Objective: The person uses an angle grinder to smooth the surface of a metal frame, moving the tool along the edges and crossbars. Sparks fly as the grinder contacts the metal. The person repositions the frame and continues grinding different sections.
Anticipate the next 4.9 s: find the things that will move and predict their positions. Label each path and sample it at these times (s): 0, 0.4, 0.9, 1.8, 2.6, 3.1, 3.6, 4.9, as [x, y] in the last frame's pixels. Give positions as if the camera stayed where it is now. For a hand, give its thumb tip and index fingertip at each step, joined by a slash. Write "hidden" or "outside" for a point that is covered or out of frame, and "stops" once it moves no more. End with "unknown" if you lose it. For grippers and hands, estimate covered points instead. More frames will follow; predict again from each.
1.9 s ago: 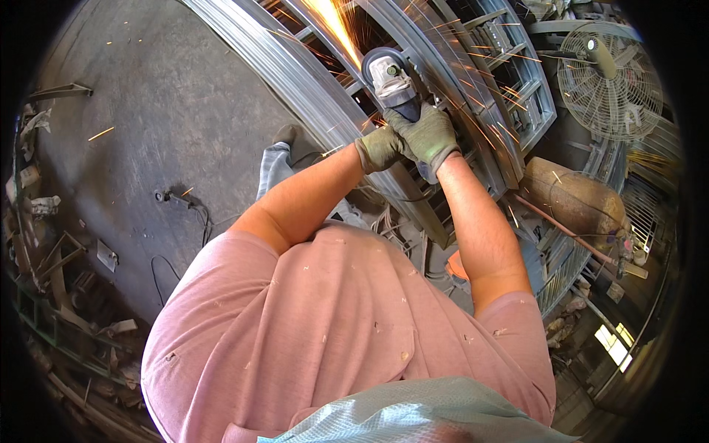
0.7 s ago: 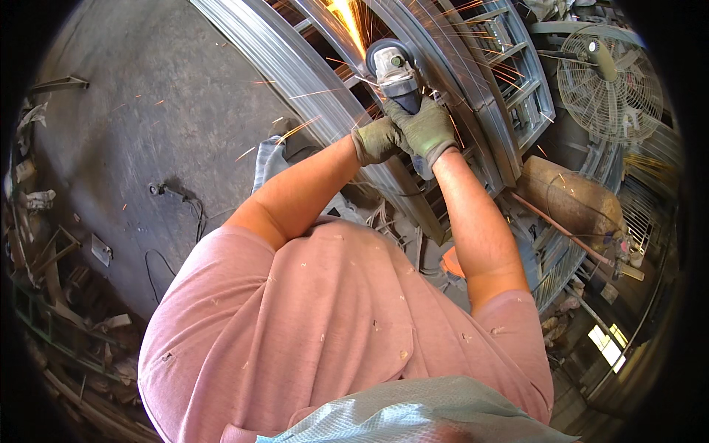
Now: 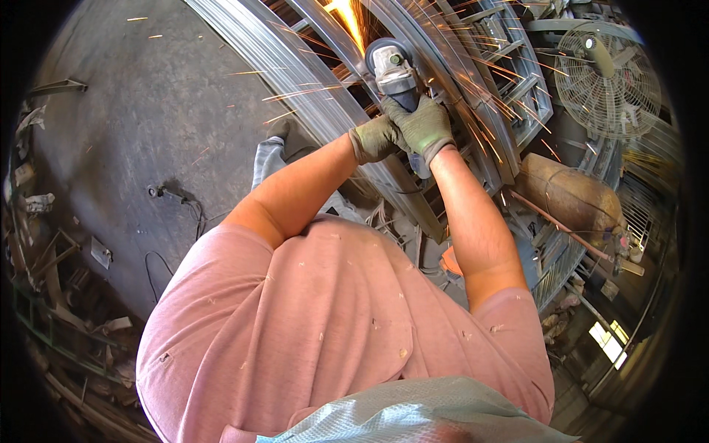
angle grinder: [403, 93] [406, 92] [401, 95] [404, 93] [397, 107] [403, 126] [394, 121] [398, 103]
left hand: [412, 144]/[421, 134] [413, 147]/[422, 136] [411, 149]/[422, 131] [408, 151]/[417, 140] [406, 167]/[413, 159] [405, 186]/[416, 179] [397, 183]/[409, 176] [332, 107]/[330, 95]
right hand: [382, 105]/[404, 104] [382, 102]/[401, 102] [382, 103]/[403, 102] [383, 103]/[406, 106] [383, 111]/[389, 123] [387, 125]/[394, 129] [377, 126]/[398, 136] [392, 103]/[390, 112]

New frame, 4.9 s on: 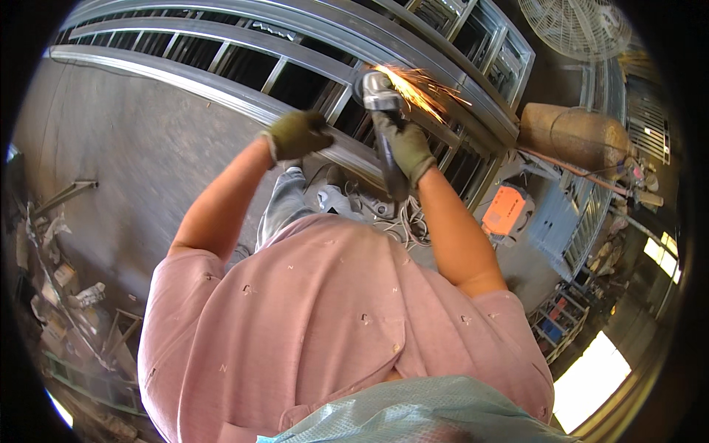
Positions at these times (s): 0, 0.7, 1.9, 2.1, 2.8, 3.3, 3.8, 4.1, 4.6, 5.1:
angle grinder: [384, 114] [381, 133] [395, 125] [395, 122] [396, 120] [397, 120] [412, 140] [400, 135] [400, 133] [400, 127]
long loose steel tube: [249, 40] [251, 49] [251, 51] [252, 50] [251, 50] [251, 50] [246, 58] stops
left hand: [328, 142]/[323, 130] [264, 64]/[272, 42] [273, 65]/[280, 44] [273, 64]/[279, 42] [272, 65]/[280, 42] [270, 65]/[278, 41] [262, 66]/[265, 46] [269, 71]/[257, 52] [264, 74]/[258, 55] [260, 71]/[265, 50]
right hand: [379, 118]/[381, 123] [372, 136]/[375, 141] [385, 126]/[396, 149] [388, 122]/[398, 147] [391, 124]/[402, 139] [393, 119]/[402, 140] [408, 149]/[412, 151] [395, 143]/[406, 150] [394, 140]/[405, 149] [396, 132]/[405, 145]

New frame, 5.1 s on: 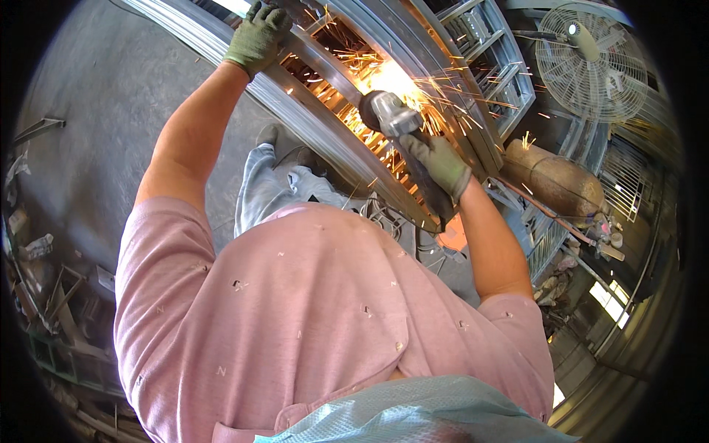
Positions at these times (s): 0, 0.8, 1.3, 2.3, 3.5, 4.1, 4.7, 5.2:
angle grinder: [407, 134] [411, 148] [435, 179] [389, 127] [388, 129] [386, 134] [401, 135] [405, 122]
left hand: [277, 38]/[291, 18] [277, 33]/[289, 17] [270, 33]/[276, 29] [424, 181]/[424, 170] [428, 191]/[428, 179] [427, 197]/[429, 187] [433, 184]/[432, 181] [449, 165]/[444, 164]
right hand: [403, 139]/[404, 152] [410, 150]/[409, 165] [434, 185]/[423, 183] [387, 133]/[385, 136] [382, 139]/[393, 146] [383, 144]/[392, 149] [395, 126]/[395, 139] [411, 109]/[398, 118]

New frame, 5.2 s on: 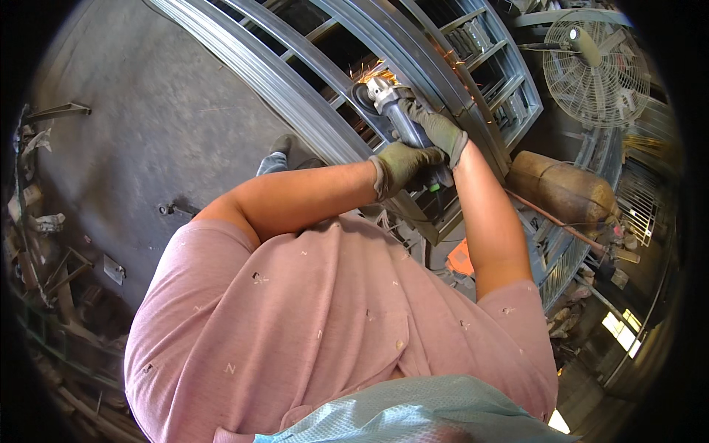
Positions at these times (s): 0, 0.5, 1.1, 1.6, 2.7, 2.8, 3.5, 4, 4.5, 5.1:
angle grinder: [399, 117] [404, 120] [395, 138] [377, 133] [350, 103] [370, 117] [371, 119] [358, 103] [383, 122] [363, 99]
left hand: [444, 158]/[440, 160] [448, 155]/[444, 158] [421, 195]/[424, 192] [399, 203]/[405, 200] [350, 178]/[343, 144] [350, 185]/[350, 154] [347, 175]/[347, 154] [347, 169]/[345, 146] [357, 175]/[357, 156] [355, 163]/[355, 145]
right hand: [405, 104]/[394, 116] [404, 104]/[397, 121] [382, 138]/[392, 151] [366, 139]/[380, 135] [342, 102]/[351, 118] [354, 112]/[361, 130] [347, 114]/[362, 132] [344, 106]/[359, 126] [358, 109]/[368, 132] [346, 101]/[361, 123]

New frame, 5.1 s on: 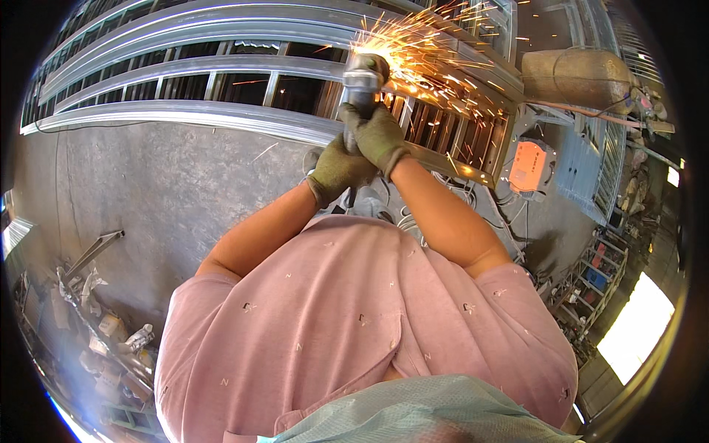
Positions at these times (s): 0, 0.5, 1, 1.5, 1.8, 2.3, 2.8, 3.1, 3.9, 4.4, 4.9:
angle grinder: [359, 97] [368, 96] [382, 107] [421, 123] [478, 152] [498, 190] [474, 159] [428, 133] [392, 120] [390, 115] [402, 118]
long loose steel tube: [255, 64] [255, 64] [255, 64] [255, 64] [255, 64] [275, 73] [277, 71] [273, 59] stops
left hand: [388, 161]/[377, 142] [382, 163]/[377, 147] [388, 172]/[377, 152] [414, 183]/[402, 155] [353, 127]/[349, 91] [294, 78]/[301, 68] [307, 79]/[312, 64] [300, 62]/[299, 53] [286, 71]/[286, 49] [287, 66]/[288, 49] [285, 75]/[288, 50]
right hand: [346, 109]/[370, 117] [349, 102]/[365, 116] [357, 112]/[375, 122] [400, 125]/[406, 135] [474, 153]/[465, 149] [500, 191]/[492, 179] [463, 169]/[459, 160] [415, 147]/[417, 137] [381, 132]/[392, 132] [380, 126]/[388, 126] [388, 122]/[394, 126]

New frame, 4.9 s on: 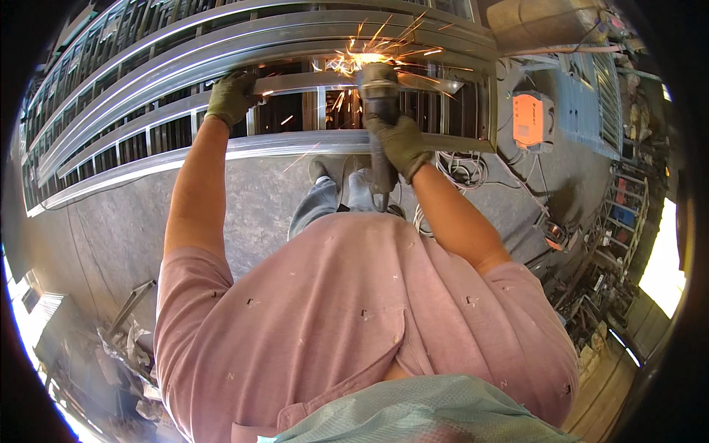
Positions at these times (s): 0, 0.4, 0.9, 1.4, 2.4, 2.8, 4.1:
angle grinder: [381, 111] [365, 109] [380, 110] [484, 156] [527, 160] [528, 187] [500, 248]
long loose steel tube: [244, 89] [243, 90] [248, 89] [232, 95] [232, 95] [185, 110] [200, 6]
left hand: [261, 100]/[257, 77] [262, 99]/[257, 76] [263, 99]/[256, 81] [322, 121]/[315, 92] [331, 104]/[320, 83] [211, 106]/[209, 90] [201, 10]/[200, 11]
right hand: [367, 118]/[376, 120] [351, 123]/[374, 123] [367, 123]/[385, 122] [495, 149]/[480, 144] [539, 150]/[527, 165] [541, 182]/[533, 181] [520, 246]/[518, 240]

